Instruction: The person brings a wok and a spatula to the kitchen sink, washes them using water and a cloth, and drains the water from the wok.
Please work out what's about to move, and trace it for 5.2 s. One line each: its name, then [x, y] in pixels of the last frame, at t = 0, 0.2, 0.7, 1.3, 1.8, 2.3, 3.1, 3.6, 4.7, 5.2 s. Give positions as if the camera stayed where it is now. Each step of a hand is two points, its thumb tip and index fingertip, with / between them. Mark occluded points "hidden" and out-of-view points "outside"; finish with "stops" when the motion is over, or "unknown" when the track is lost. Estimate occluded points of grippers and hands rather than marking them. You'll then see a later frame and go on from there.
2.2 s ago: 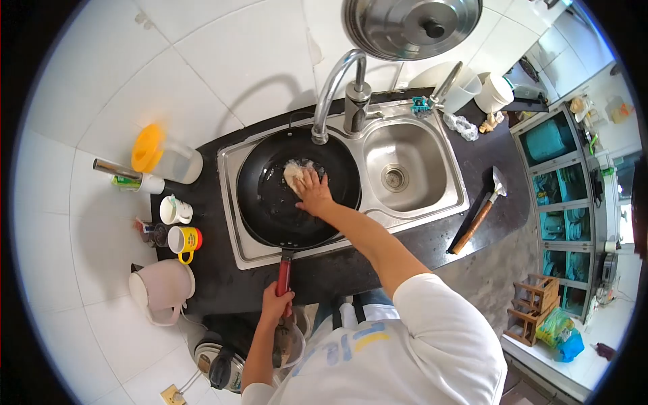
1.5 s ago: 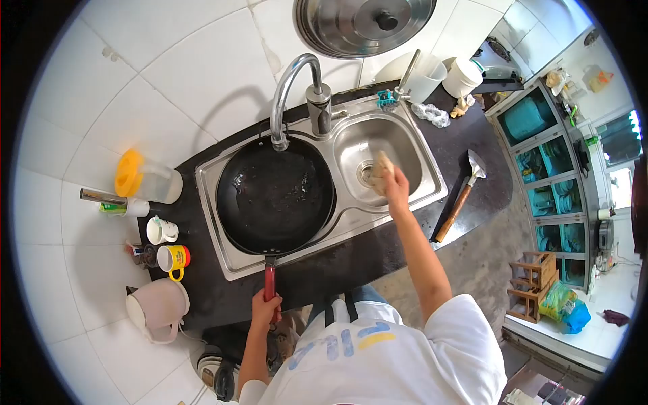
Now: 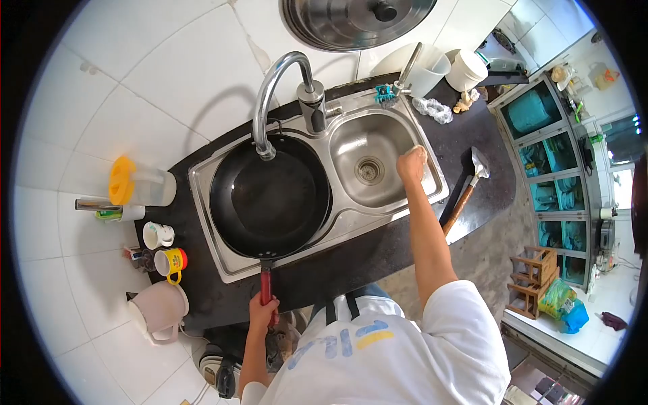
black wok with red handle: [270, 198] [269, 198] [270, 198] [269, 197] [270, 197] [267, 198] [259, 205] [254, 204] [250, 208] [234, 200]
beige dishcloth: [417, 154] [412, 140] [423, 161] [391, 117] [339, 131] [353, 164] [263, 193] [240, 231] [285, 208] [302, 191]
left hand: [277, 301]/[274, 298] [277, 301]/[274, 298] [277, 301]/[274, 298] [279, 300]/[276, 298] [281, 300]/[277, 297] [280, 301]/[276, 299] [273, 291]/[276, 291] [277, 286]/[277, 284] [279, 291]/[271, 289] [260, 293]/[254, 285]
right hand: [406, 158]/[420, 149] [400, 144]/[410, 135] [413, 166]/[419, 155] [379, 129]/[390, 117] [338, 146]/[340, 124] [364, 164]/[351, 150] [274, 214]/[261, 199] [260, 245]/[239, 238] [287, 210]/[282, 204] [312, 169]/[291, 176]

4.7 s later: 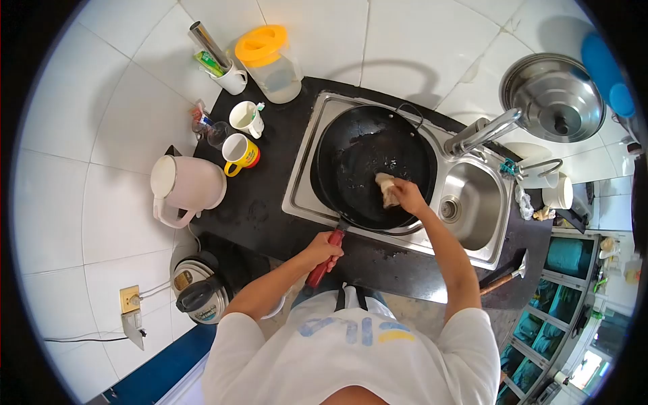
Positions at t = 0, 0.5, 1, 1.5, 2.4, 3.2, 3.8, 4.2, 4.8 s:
black wok with red handle: [376, 169] [368, 152] [356, 134] [365, 135] [375, 107] [378, 102] [377, 116] [364, 111] [354, 78]
beige dishcloth: [387, 189] [420, 190] [407, 199] [404, 200] [423, 183] [433, 191] [425, 190] [417, 184] [426, 196]
left hand: [344, 254]/[337, 248] [325, 245]/[322, 234] [306, 239]/[298, 229] [306, 245]/[298, 238] [318, 244]/[308, 238] [334, 244]/[325, 241] [327, 247]/[319, 241] [314, 248]/[304, 242] [305, 239]/[293, 232]
right hand: [389, 193]/[386, 184] [440, 180]/[421, 172] [404, 185]/[404, 186] [411, 182]/[404, 189] [416, 177]/[419, 173] [450, 181]/[434, 176] [416, 178]/[419, 173] [420, 166]/[415, 182] [420, 191]/[423, 184]

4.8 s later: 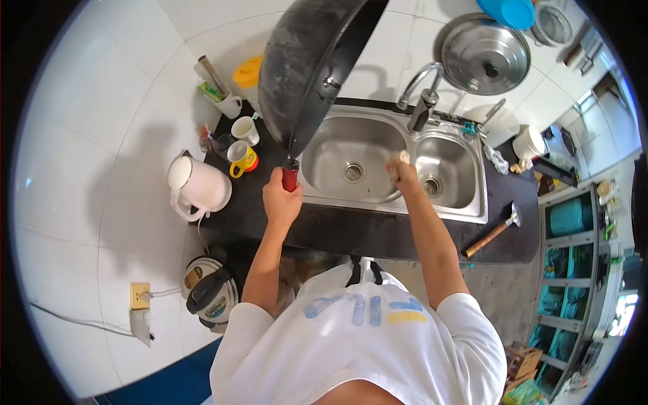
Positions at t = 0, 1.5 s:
black wok with red handle: [312, 66] [600, 210]
beige dishcloth: [398, 164] [532, 362]
metal spatula with wooden handle: [494, 232] [558, 319]
left hand: [297, 182]/[287, 177] [548, 276]/[549, 270]
right hand: [392, 159]/[394, 156] [533, 364]/[536, 355]

